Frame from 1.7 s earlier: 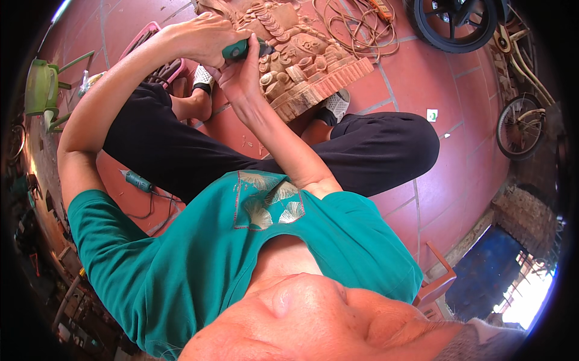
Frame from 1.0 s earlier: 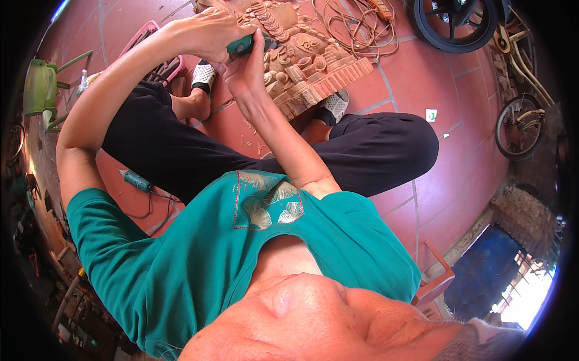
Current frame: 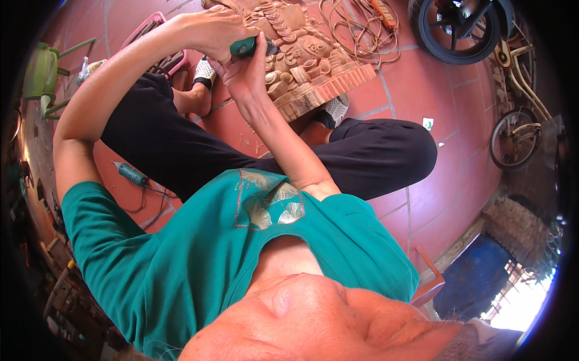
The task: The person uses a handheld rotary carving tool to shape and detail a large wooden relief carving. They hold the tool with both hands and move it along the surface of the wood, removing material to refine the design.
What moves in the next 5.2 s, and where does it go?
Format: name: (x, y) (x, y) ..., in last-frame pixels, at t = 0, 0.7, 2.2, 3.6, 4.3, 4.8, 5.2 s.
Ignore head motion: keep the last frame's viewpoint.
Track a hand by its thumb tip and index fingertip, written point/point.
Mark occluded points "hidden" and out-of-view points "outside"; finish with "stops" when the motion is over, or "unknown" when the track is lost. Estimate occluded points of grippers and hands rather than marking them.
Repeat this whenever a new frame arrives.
green handheld rotary carving tool: (252, 46) (247, 49) (239, 56) (248, 43) (246, 45) stops
left hand: (212, 54)/(259, 32) (209, 57)/(247, 33) (208, 68)/(243, 36) (212, 53)/(250, 26) (210, 56)/(252, 28) stops
right hand: (266, 33)/(233, 32) (260, 35)/(229, 36) (251, 40)/(221, 42) (264, 29)/(232, 30) (260, 32)/(230, 33) stops

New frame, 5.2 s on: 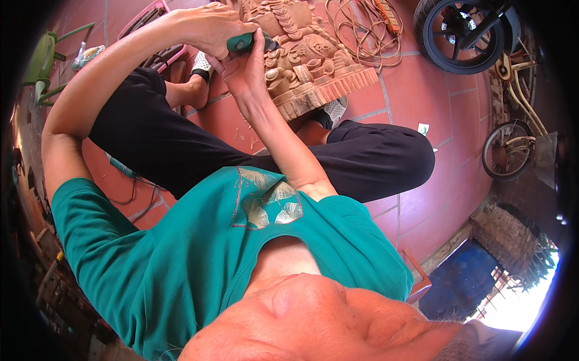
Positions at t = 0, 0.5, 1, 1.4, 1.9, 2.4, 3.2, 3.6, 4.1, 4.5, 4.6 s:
green handheld rotary carving tool: (249, 42) (248, 44) (246, 45) (250, 40) (253, 38) (256, 36) (259, 36) (267, 30) stops
left hand: (209, 49)/(255, 24) (210, 51)/(252, 26) (208, 52)/(250, 25) (211, 48)/(255, 21) (219, 47)/(265, 18) (220, 42)/(262, 19) (226, 43)/(265, 18) (239, 43)/(279, 14) (238, 34)/(269, 16) stops
right hand: (263, 29)/(231, 28) (261, 30)/(229, 29) (259, 31)/(228, 30) (264, 28)/(233, 26) (267, 25)/(236, 23) (272, 24)/(242, 21) (275, 23)/(244, 22) (281, 19)/(251, 16) stops

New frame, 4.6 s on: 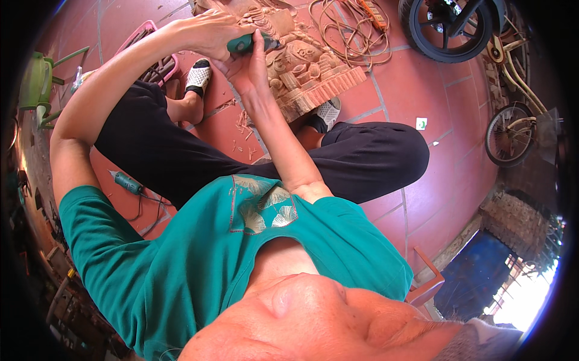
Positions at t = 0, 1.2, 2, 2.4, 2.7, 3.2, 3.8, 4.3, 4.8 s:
green handheld rotary carving tool: (250, 42) (249, 47) (250, 48) (249, 48) (248, 47) (248, 47) (253, 50) (258, 51) (269, 51)
left hand: (218, 51)/(252, 26) (216, 55)/(257, 28) (218, 56)/(259, 31) (218, 56)/(260, 29) (216, 58)/(245, 34) (219, 56)/(262, 29) (228, 60)/(264, 31) (231, 64)/(264, 35) (239, 62)/(274, 36)
right hand: (261, 30)/(233, 31) (261, 34)/(233, 35) (264, 36)/(235, 35) (263, 35)/(235, 35) (261, 34)/(233, 35) (261, 34)/(233, 36) (267, 39)/(240, 38) (273, 39)/(244, 38) (285, 40)/(254, 36)

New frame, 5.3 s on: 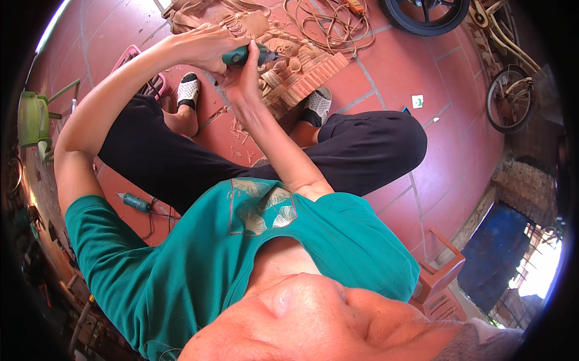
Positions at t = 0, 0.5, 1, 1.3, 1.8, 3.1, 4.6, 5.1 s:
green handheld rotary carving tool: (245, 54) (235, 56) (224, 56) (222, 55) (225, 52) (233, 50) (240, 45) (234, 46)
left hand: (218, 65)/(248, 39) (213, 70)/(241, 39) (199, 75)/(226, 38) (197, 73)/(224, 36) (198, 68)/(226, 33) (212, 67)/(234, 34) (219, 61)/(241, 32) (212, 62)/(238, 29)
right hand: (258, 40)/(229, 43) (247, 42)/(218, 46) (232, 43)/(208, 49) (231, 41)/(206, 48) (235, 38)/(210, 45) (242, 36)/(216, 42) (248, 33)/(225, 37) (243, 33)/(219, 37)

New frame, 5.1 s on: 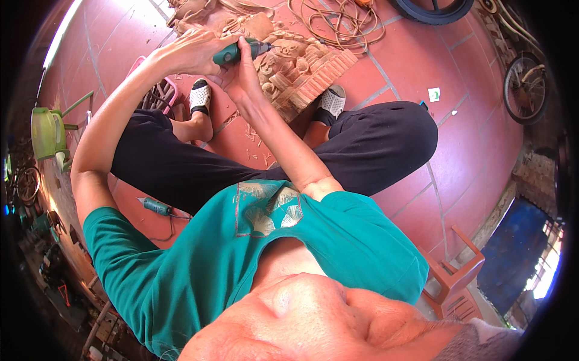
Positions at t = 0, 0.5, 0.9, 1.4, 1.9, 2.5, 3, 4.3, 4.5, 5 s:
green handheld rotary carving tool: (237, 51) (233, 54) (232, 57) (234, 56) (236, 53) (241, 50) (232, 53) (212, 71) stops
left hand: (216, 70)/(238, 34) (218, 75)/(234, 42) (213, 78)/(234, 43) (213, 76)/(233, 43) (213, 75)/(238, 38) (221, 68)/(244, 35) (209, 74)/(233, 36) (185, 90)/(205, 59) stops
right hand: (245, 38)/(221, 44) (243, 40)/(219, 48) (241, 42)/(217, 50) (243, 41)/(219, 48) (245, 38)/(220, 46) (251, 36)/(226, 43) (240, 39)/(216, 46) (218, 55)/(191, 63) stops

